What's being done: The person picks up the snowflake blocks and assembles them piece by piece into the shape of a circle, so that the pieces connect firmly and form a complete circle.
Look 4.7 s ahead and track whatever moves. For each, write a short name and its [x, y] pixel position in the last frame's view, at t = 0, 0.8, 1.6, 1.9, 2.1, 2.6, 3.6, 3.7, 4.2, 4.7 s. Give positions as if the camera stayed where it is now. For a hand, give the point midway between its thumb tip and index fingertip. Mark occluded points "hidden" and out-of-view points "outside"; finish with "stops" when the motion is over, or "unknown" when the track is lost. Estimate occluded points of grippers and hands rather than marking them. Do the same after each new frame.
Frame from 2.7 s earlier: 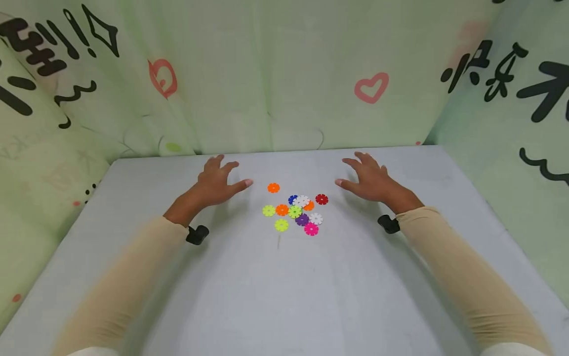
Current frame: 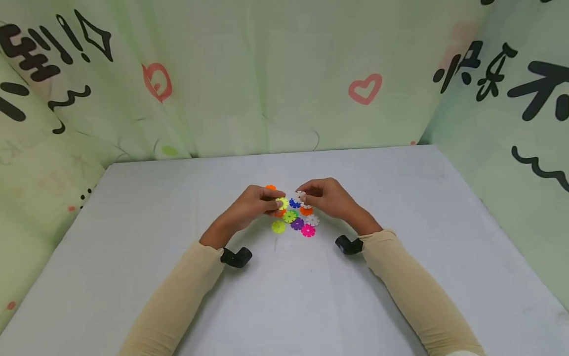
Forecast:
white snowflake block: [300, 197] [289, 202] [286, 193] [282, 190] [281, 189] [284, 196] [285, 198] [285, 197] hidden hidden
white snowflake block: [302, 203] [302, 203] [302, 203] [306, 204] [307, 205] [307, 201] [294, 191] [294, 190] [290, 193] [291, 194]
right hand: [306, 196] [298, 203] [307, 199] [314, 203] [313, 205] [314, 197] [303, 188] stops

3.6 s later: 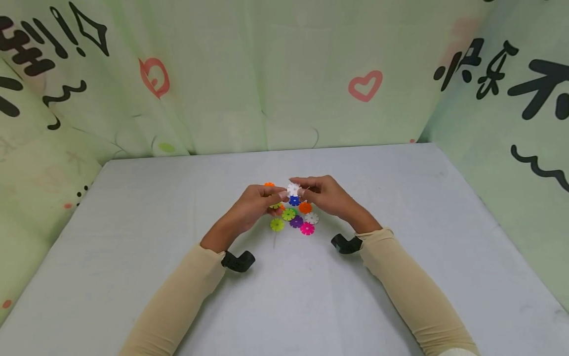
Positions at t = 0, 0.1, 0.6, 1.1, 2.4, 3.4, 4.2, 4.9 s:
white snowflake block: [284, 196] [285, 195] hidden hidden [274, 203] stops
white snowflake block: [293, 189] [294, 188] [290, 191] [291, 192] [283, 197] [281, 195] [283, 197] [279, 193]
red snowflake block: hidden hidden hidden hidden [322, 203] [304, 196] [293, 194] [288, 188]
left hand: [294, 195] [294, 195] [293, 197] [294, 197] [290, 193] [291, 190] [294, 191] [288, 186]
right hand: [302, 186] [302, 186] [300, 190] [301, 189] [327, 202] [312, 195] [303, 195] [300, 193]

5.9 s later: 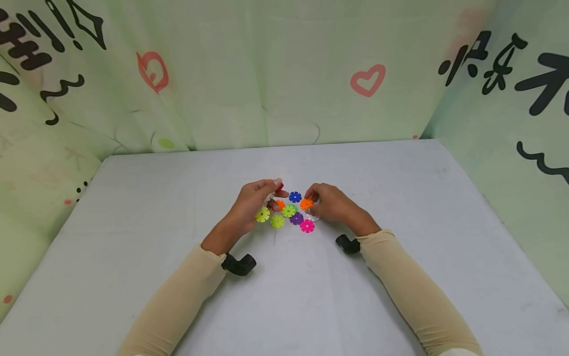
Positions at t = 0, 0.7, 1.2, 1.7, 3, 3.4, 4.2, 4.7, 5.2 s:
yellow-green snowflake block: [262, 215] [263, 217] [265, 219] [267, 221] [263, 221] [262, 223] stops
red snowflake block: [278, 188] [280, 191] [283, 193] [286, 195] [276, 195] [273, 195] [273, 196] stops
orange snowflake block: [306, 204] [303, 197] [300, 186] [297, 191] [284, 187] [282, 187] [281, 190] [281, 193] [282, 194]
yellow-green snowflake block: [289, 211] [289, 211] [289, 211] [289, 211] [289, 211] [289, 211] [289, 208] [295, 198] [295, 194]
left hand: [289, 184] [291, 188] [294, 191] [297, 194] [289, 186] stops
right hand: [314, 204] [312, 193] [309, 183] [306, 186] [303, 186] [301, 203] [297, 208] [303, 195] [304, 192]

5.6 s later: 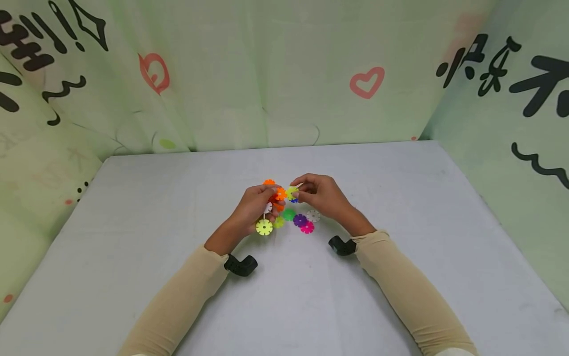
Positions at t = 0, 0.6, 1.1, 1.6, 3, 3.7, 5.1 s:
yellow-green snowflake block: [264, 226] [265, 227] [268, 230] [269, 231] [276, 238] stops
white snowflake block: [265, 217] [265, 216] [265, 220] [265, 222] [272, 228] stops
white snowflake block: [269, 208] [268, 207] [266, 210] [264, 212] [268, 219] stops
purple snowflake block: [300, 221] [300, 221] [300, 221] [299, 220] [298, 189] [297, 190] [292, 188]
right hand: [301, 191] [296, 193] [300, 197] [304, 217] [305, 187] stops

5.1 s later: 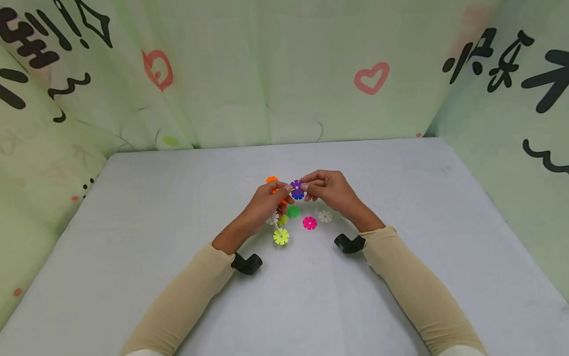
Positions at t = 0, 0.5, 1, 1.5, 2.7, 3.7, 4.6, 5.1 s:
purple snowflake block: [296, 186] [293, 185] [288, 183] [286, 187] [290, 192] stops
pink snowflake block: [309, 222] [309, 222] [309, 223] [309, 222] [304, 193] [298, 194] [294, 193] [293, 192]
right hand: [308, 185] [307, 189] [314, 216] [316, 220] [314, 195] [308, 197] [302, 198] [302, 195]

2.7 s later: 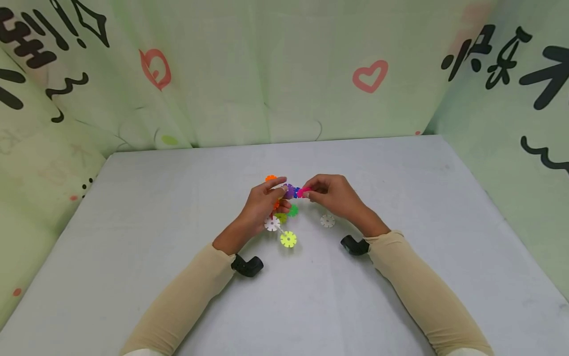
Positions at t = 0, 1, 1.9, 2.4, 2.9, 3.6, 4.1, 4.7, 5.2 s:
yellow-green snowflake block: [288, 239] [285, 240] [288, 238] [286, 241] [284, 248] stops
white snowflake block: [280, 231] [278, 232] [280, 230] [278, 233] [275, 241] stops
white snowflake block: [272, 223] [270, 224] [270, 224] [269, 225] [267, 232] stops
red snowflake block: [273, 214] hidden hidden hidden [264, 223] [263, 223] [264, 223] stops
orange snowflake block: [276, 206] [275, 207] hidden hidden [265, 213] [266, 213] stops
purple snowflake block: [289, 191] [288, 194] [285, 195] [285, 193] [278, 192] stops
pink snowflake block: [302, 192] [296, 193] [292, 192] [292, 190] [285, 189] [288, 193] stops
white snowflake block: [327, 221] [327, 221] [327, 221] [327, 221] [327, 221] [326, 218] [322, 214] [307, 188] [300, 192]
right hand: [313, 193] [306, 196] [301, 196] [301, 193] [315, 205] [330, 220] [326, 212] [314, 189] [311, 189]

